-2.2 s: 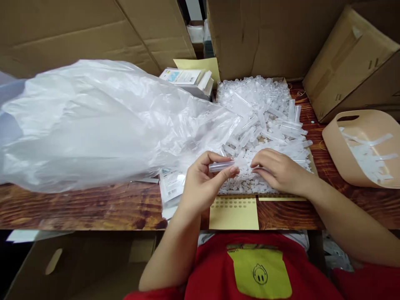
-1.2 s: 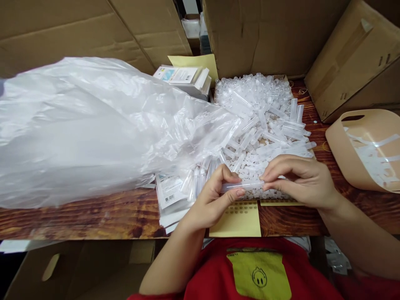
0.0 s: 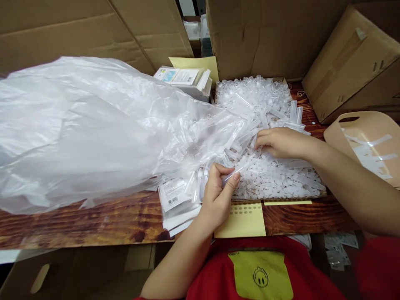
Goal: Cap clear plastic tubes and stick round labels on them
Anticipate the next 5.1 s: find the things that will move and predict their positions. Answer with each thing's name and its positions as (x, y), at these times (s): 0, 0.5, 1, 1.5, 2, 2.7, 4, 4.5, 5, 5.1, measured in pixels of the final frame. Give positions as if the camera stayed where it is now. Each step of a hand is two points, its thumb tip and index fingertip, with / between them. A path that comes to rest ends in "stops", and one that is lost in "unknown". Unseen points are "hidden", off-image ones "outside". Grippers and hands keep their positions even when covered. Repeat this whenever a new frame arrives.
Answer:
clear plastic tube: (240, 173) (239, 171) (247, 178) (252, 184) (293, 107) hidden hidden hidden hidden hidden
clear plastic tube: hidden hidden hidden hidden hidden hidden (281, 140) (275, 178) (281, 216) (276, 214)
right hand: (263, 148)/(256, 151) (258, 164)/(254, 162) (254, 177)/(258, 179) (259, 184)/(256, 183) (283, 98)/(287, 106) (251, 154)/(250, 149) (276, 144)/(280, 144) (268, 184)/(269, 180) (274, 224)/(277, 219) (273, 222)/(274, 221)

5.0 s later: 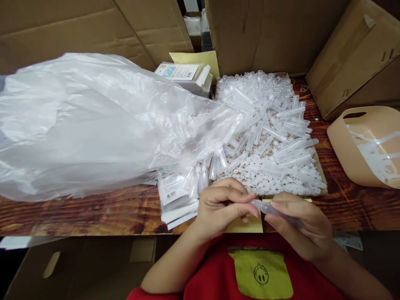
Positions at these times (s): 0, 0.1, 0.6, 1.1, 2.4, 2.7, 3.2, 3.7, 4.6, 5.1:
clear plastic tube: (275, 212) (271, 209) (248, 197) (249, 190) (229, 181) (241, 181) (251, 190) (265, 194) hidden hidden
small clear cap: hidden hidden hidden hidden (263, 168) (251, 176) hidden hidden hidden hidden
left hand: (258, 210)/(257, 200) (258, 214)/(264, 206) (236, 186)/(249, 190) (243, 179)/(262, 178) (230, 177)/(224, 185) (232, 178)/(224, 186) (242, 184)/(232, 193) (254, 202)/(252, 211) (242, 174)/(246, 171) (234, 166)/(228, 161)
right hand: (269, 220)/(270, 214) (268, 217)/(268, 216) (256, 205)/(259, 206) (250, 208)/(246, 199) (262, 173)/(261, 168) (250, 179)/(253, 181) (260, 188)/(258, 188) (266, 171)/(278, 186) (264, 129)/(262, 128) (263, 184)/(251, 169)

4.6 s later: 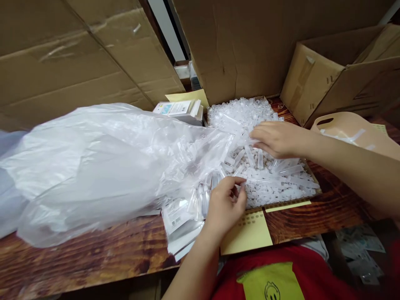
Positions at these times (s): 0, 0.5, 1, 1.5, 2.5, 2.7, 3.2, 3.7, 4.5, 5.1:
clear plastic tube: hidden (253, 185) (245, 190) (245, 204) (230, 184) (230, 184) (228, 189) (240, 193) hidden hidden
small clear cap: hidden hidden hidden hidden hidden (248, 151) (237, 180) hidden hidden hidden
left hand: (242, 187)/(245, 184) (233, 180)/(227, 177) (239, 186)/(238, 181) (236, 190)/(238, 195) (227, 191)/(228, 182) (230, 190)/(228, 189) (228, 193)/(226, 193) (237, 199)/(235, 198) (236, 170)/(240, 169) (239, 178)/(233, 178)
right hand: (253, 144)/(252, 144) (261, 193)/(247, 180) (258, 206)/(249, 189) (253, 219)/(246, 202) (251, 162)/(245, 165) (247, 155)/(246, 154) (239, 186)/(235, 178) (244, 189)/(250, 192) (275, 110)/(276, 118) (255, 159)/(253, 165)

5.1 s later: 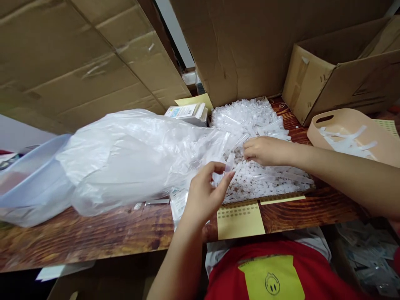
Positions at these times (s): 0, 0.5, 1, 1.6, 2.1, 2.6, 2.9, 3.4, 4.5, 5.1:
clear plastic tube: (229, 166) (228, 176) (224, 179) (219, 177) (226, 184) (224, 181) (222, 180) (227, 182) (243, 188) (252, 187)
left hand: (232, 171)/(228, 171) (224, 181)/(226, 176) (223, 182)/(224, 179) unknown
right hand: (251, 156)/(250, 161) (247, 163)/(245, 168) (250, 162)/(249, 169) (226, 167)/(228, 164) (228, 178)/(231, 176) (236, 158)/(236, 161) (240, 164)/(237, 164) (234, 173)/(232, 172) (245, 181)/(255, 187) (248, 172)/(266, 179)

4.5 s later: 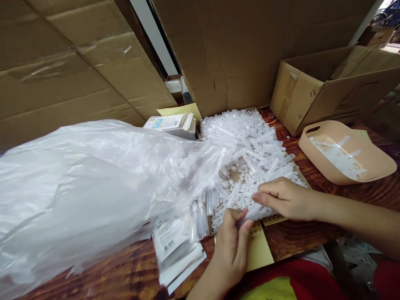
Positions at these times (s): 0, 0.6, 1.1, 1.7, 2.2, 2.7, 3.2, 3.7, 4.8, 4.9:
clear plastic tube: (250, 214) (261, 212) hidden hidden hidden hidden hidden hidden hidden hidden
clear plastic tube: hidden hidden hidden hidden hidden (270, 196) (243, 224) (235, 225) (222, 211) (221, 208)
left hand: (244, 222)/(246, 220) (251, 221)/(250, 212) (234, 211)/(242, 204) (242, 207)/(246, 201) (241, 206)/(245, 202) (242, 212)/(231, 210) (233, 231)/(218, 221) (214, 216)/(221, 217) (224, 212)/(221, 207) (221, 212)/(217, 207)
right hand: (253, 207)/(263, 211) (255, 195)/(274, 201) (247, 130)/(254, 132) (270, 171)/(267, 175) (295, 189)/(296, 190) (276, 197)/(277, 188) (261, 227)/(255, 233) (248, 232)/(246, 240) (235, 172)/(234, 168) (235, 177)/(234, 174)

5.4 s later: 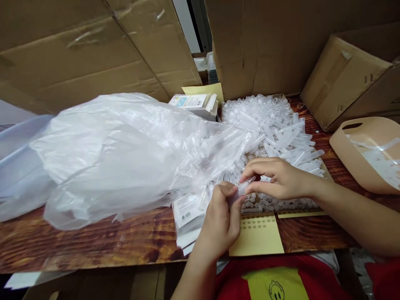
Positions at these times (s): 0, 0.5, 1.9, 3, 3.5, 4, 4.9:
clear plastic tube: (241, 190) (254, 192) hidden hidden hidden hidden hidden
clear plastic tube: hidden hidden hidden (298, 178) (283, 186) (280, 193) (279, 234)
left hand: (240, 198)/(239, 197) (252, 201)/(248, 202) (250, 194)/(258, 186) (255, 192)/(234, 170) (260, 197)/(242, 175) (259, 208)/(251, 187) (263, 225)/(270, 229)
right hand: (243, 186)/(248, 190) (251, 183)/(264, 194) (286, 175)/(286, 173) (306, 181)/(296, 173) (287, 187)/(280, 183) (281, 192)/(275, 188) (285, 243)/(290, 257)

